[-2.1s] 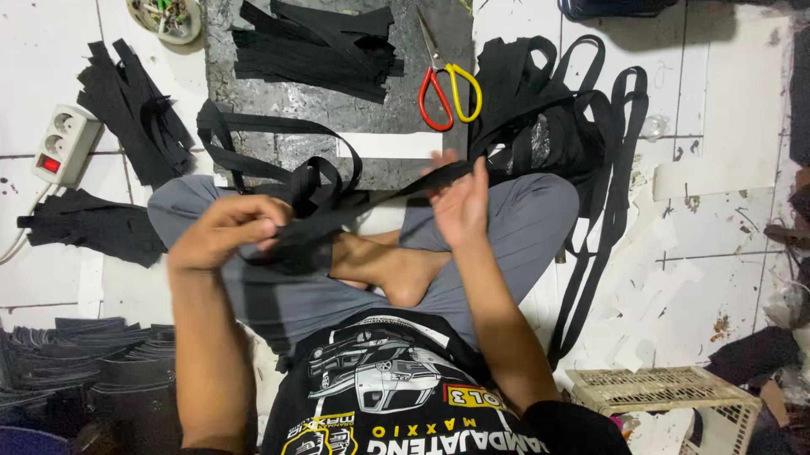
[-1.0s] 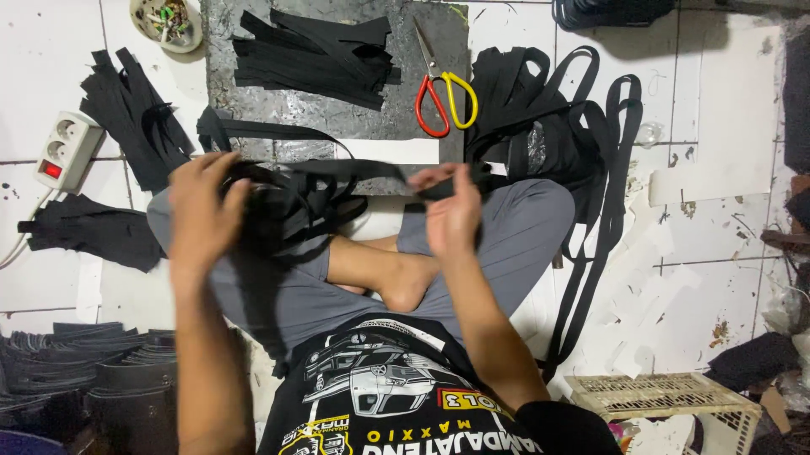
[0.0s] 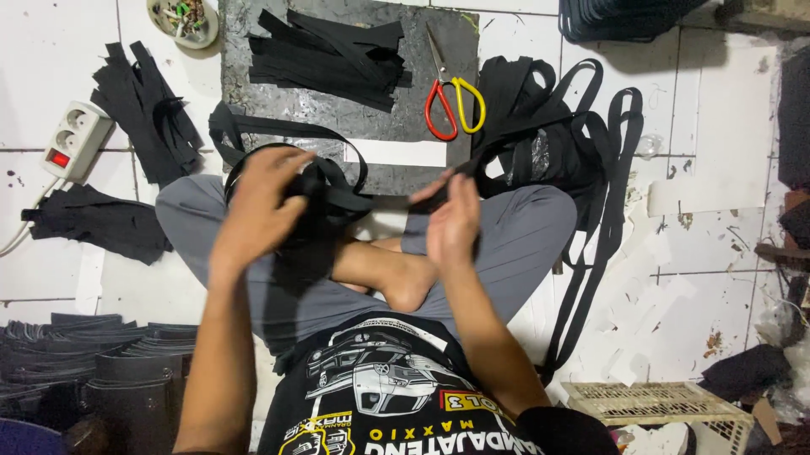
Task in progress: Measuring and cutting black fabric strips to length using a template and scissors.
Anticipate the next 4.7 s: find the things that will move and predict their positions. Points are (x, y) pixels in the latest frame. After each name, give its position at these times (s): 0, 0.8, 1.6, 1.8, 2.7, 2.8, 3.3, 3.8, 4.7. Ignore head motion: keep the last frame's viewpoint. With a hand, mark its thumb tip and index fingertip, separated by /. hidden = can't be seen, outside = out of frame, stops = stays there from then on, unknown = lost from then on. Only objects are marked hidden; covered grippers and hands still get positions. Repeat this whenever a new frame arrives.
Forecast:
long black fabric strip: (392, 202) (386, 180) (445, 192) (483, 180) (422, 190) (429, 188) (498, 173) (482, 175) (458, 181)
left hand: (300, 198)/(311, 154) (298, 209)/(300, 203) (399, 189)/(388, 195) (377, 177)/(355, 193) (394, 186)/(387, 187) (377, 189)/(371, 191) (333, 178)/(330, 174) (398, 183)/(385, 187) (356, 168)/(351, 173)
right hand: (458, 177)/(446, 178) (487, 176)/(462, 157) (528, 176)/(513, 173) (634, 172)/(621, 165) (447, 171)/(456, 190) (478, 168)/(492, 192) (714, 160)/(713, 159) (407, 181)/(419, 191) (531, 145)/(545, 138)

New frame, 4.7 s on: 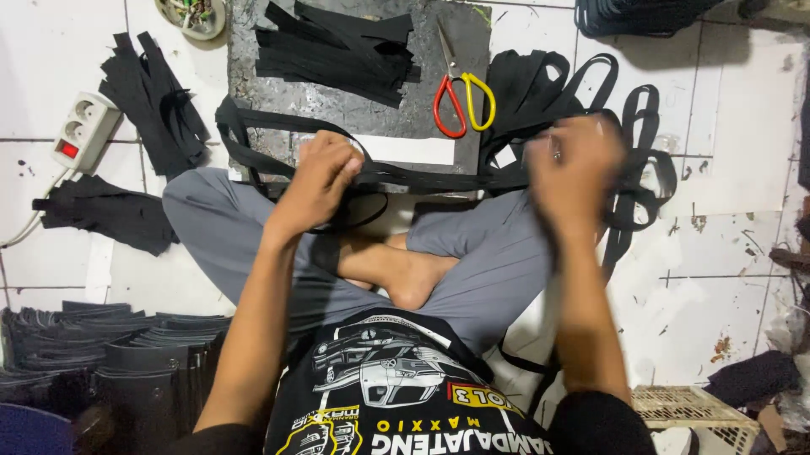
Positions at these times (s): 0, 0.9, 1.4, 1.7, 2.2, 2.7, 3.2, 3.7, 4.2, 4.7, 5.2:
long black fabric strip: (462, 181) (483, 174) (452, 200) (449, 189) (498, 177) (473, 180) (443, 171) (462, 179) (424, 168) (458, 173) (387, 161)
left hand: (360, 166)/(355, 170) (359, 168)/(352, 180) (423, 196)/(436, 164) (404, 180)/(395, 191) (313, 151)/(301, 167) (395, 175)/(388, 180) (316, 152)/(304, 168) (375, 175)/(362, 180) (286, 148)/(279, 162) (376, 162)/(371, 170) (260, 138)/(260, 155)
right hand: (538, 146)/(552, 139) (620, 157)/(631, 181) (466, 194)/(479, 209) (489, 170)/(499, 188) (752, 185)/(753, 178) (403, 176)/(407, 186) (577, 146)/(585, 156) (389, 175)/(404, 192) (577, 144)/(580, 170) (378, 168)/(376, 167) (521, 145)/(527, 166)

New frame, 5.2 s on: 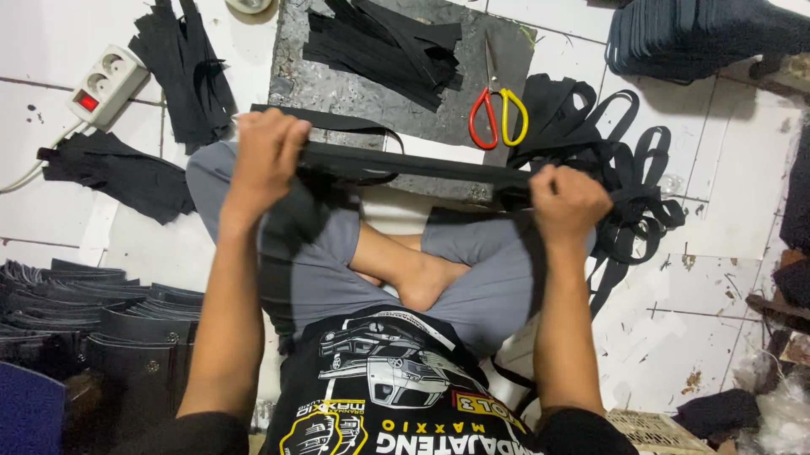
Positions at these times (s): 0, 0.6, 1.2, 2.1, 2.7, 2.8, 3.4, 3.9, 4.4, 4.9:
long black fabric strip: (424, 167) (490, 187) (464, 182) (442, 180) (456, 174) (458, 172) (550, 175) (494, 163) (430, 166) (555, 175)
left hand: (306, 127)/(301, 143) (412, 169)/(414, 161) (364, 141)/(350, 152) (359, 147)/(340, 154) (342, 129)/(323, 147) (335, 122)/(315, 141) (274, 105)/(253, 129) (462, 193)/(474, 173) (286, 116)/(276, 126) (241, 98)/(243, 101)
right hand: (552, 169)/(554, 190) (432, 168)/(432, 188) (586, 175)/(592, 191) (529, 168)/(537, 197) (591, 169)/(597, 196) (592, 173)/(600, 200) outside (464, 176)/(476, 201) (568, 181)/(570, 204) outside

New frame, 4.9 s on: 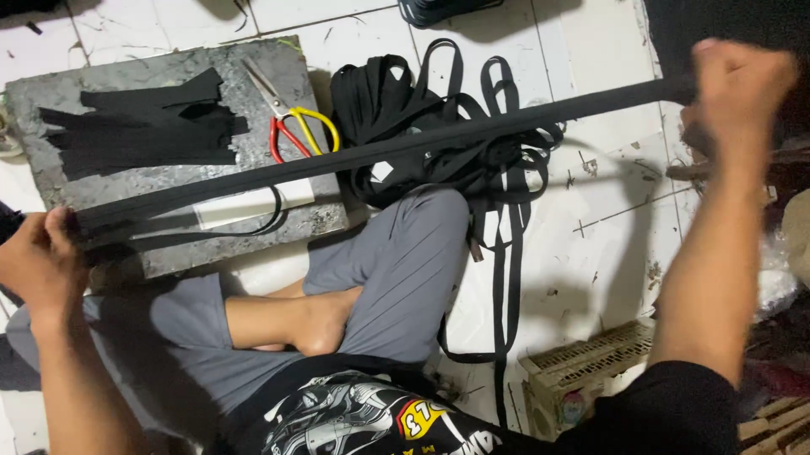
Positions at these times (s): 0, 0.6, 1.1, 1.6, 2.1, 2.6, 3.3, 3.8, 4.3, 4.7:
long black fabric strip: (392, 148) (381, 155) (382, 172) (436, 147) (402, 171) (426, 129) (398, 164) (391, 159) (396, 161) (392, 152)
left hand: (59, 222)/(69, 222) (306, 188)/(297, 193) (306, 177)/(295, 190) (381, 174)/(364, 185) (381, 168)/(364, 176) (311, 190)/(308, 172) (222, 206)/(205, 203) (291, 237)/(265, 197) stops
right hand: (712, 59)/(705, 82) (458, 106)/(482, 82) (458, 127)/(468, 143) (551, 100)/(562, 86) (415, 139)/(433, 156) (386, 165)/(402, 176) (307, 189)/(327, 185) (322, 181)/(340, 177) (283, 239)/(280, 198) (299, 224)/(294, 191)

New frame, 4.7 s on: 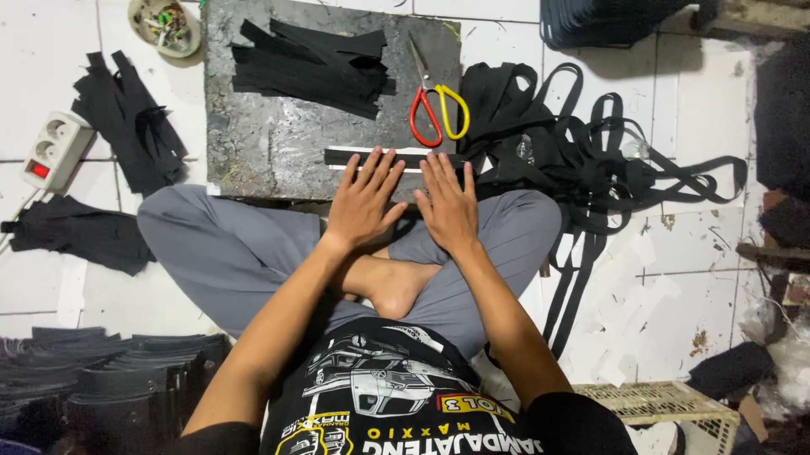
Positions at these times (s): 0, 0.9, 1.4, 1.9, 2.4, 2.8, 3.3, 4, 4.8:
red and yellow scissors: (430, 94) (430, 94) (430, 94) (430, 94) (429, 89) (464, 152) (439, 224) (433, 211) (372, 209)
left hand: (406, 204)/(400, 161) (407, 205)/(402, 159) (408, 204)/(402, 158) (407, 201)/(402, 158) (410, 206)/(405, 160) (409, 206)/(403, 160) (406, 199)/(402, 154) (406, 196)/(401, 151) (354, 153)/(347, 159)
right hand: (415, 194)/(423, 162) (414, 191)/(424, 161) (416, 189)/(427, 160) (417, 187)/(426, 159) (434, 119)/(441, 82) (450, 174)/(455, 148) (426, 218)/(427, 234) (420, 207)/(424, 223) (359, 205)/(362, 220)

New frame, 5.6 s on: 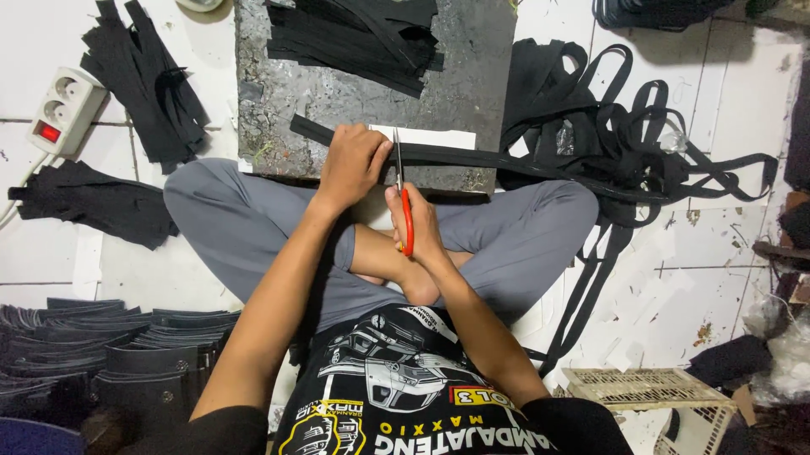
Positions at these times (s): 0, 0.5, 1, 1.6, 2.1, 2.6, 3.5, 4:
red and yellow scissors: (402, 193) (403, 198) (455, 233) (471, 215) (469, 209) (469, 207) (470, 205) (453, 206)
left hand: (390, 143)/(381, 149) (392, 138)/(385, 143) (410, 119)/(409, 90) (433, 188)/(433, 146) (427, 187)/(425, 144) (421, 186)/(417, 144) (421, 187)/(417, 143) (415, 166)/(406, 125)
right hand: (390, 189)/(391, 205) (391, 194)/(396, 214) (448, 223)/(437, 234) (463, 200)/(451, 215) (456, 198)/(452, 215) (455, 199)/(452, 213) (454, 196)/(450, 208) (438, 200)/(438, 205)

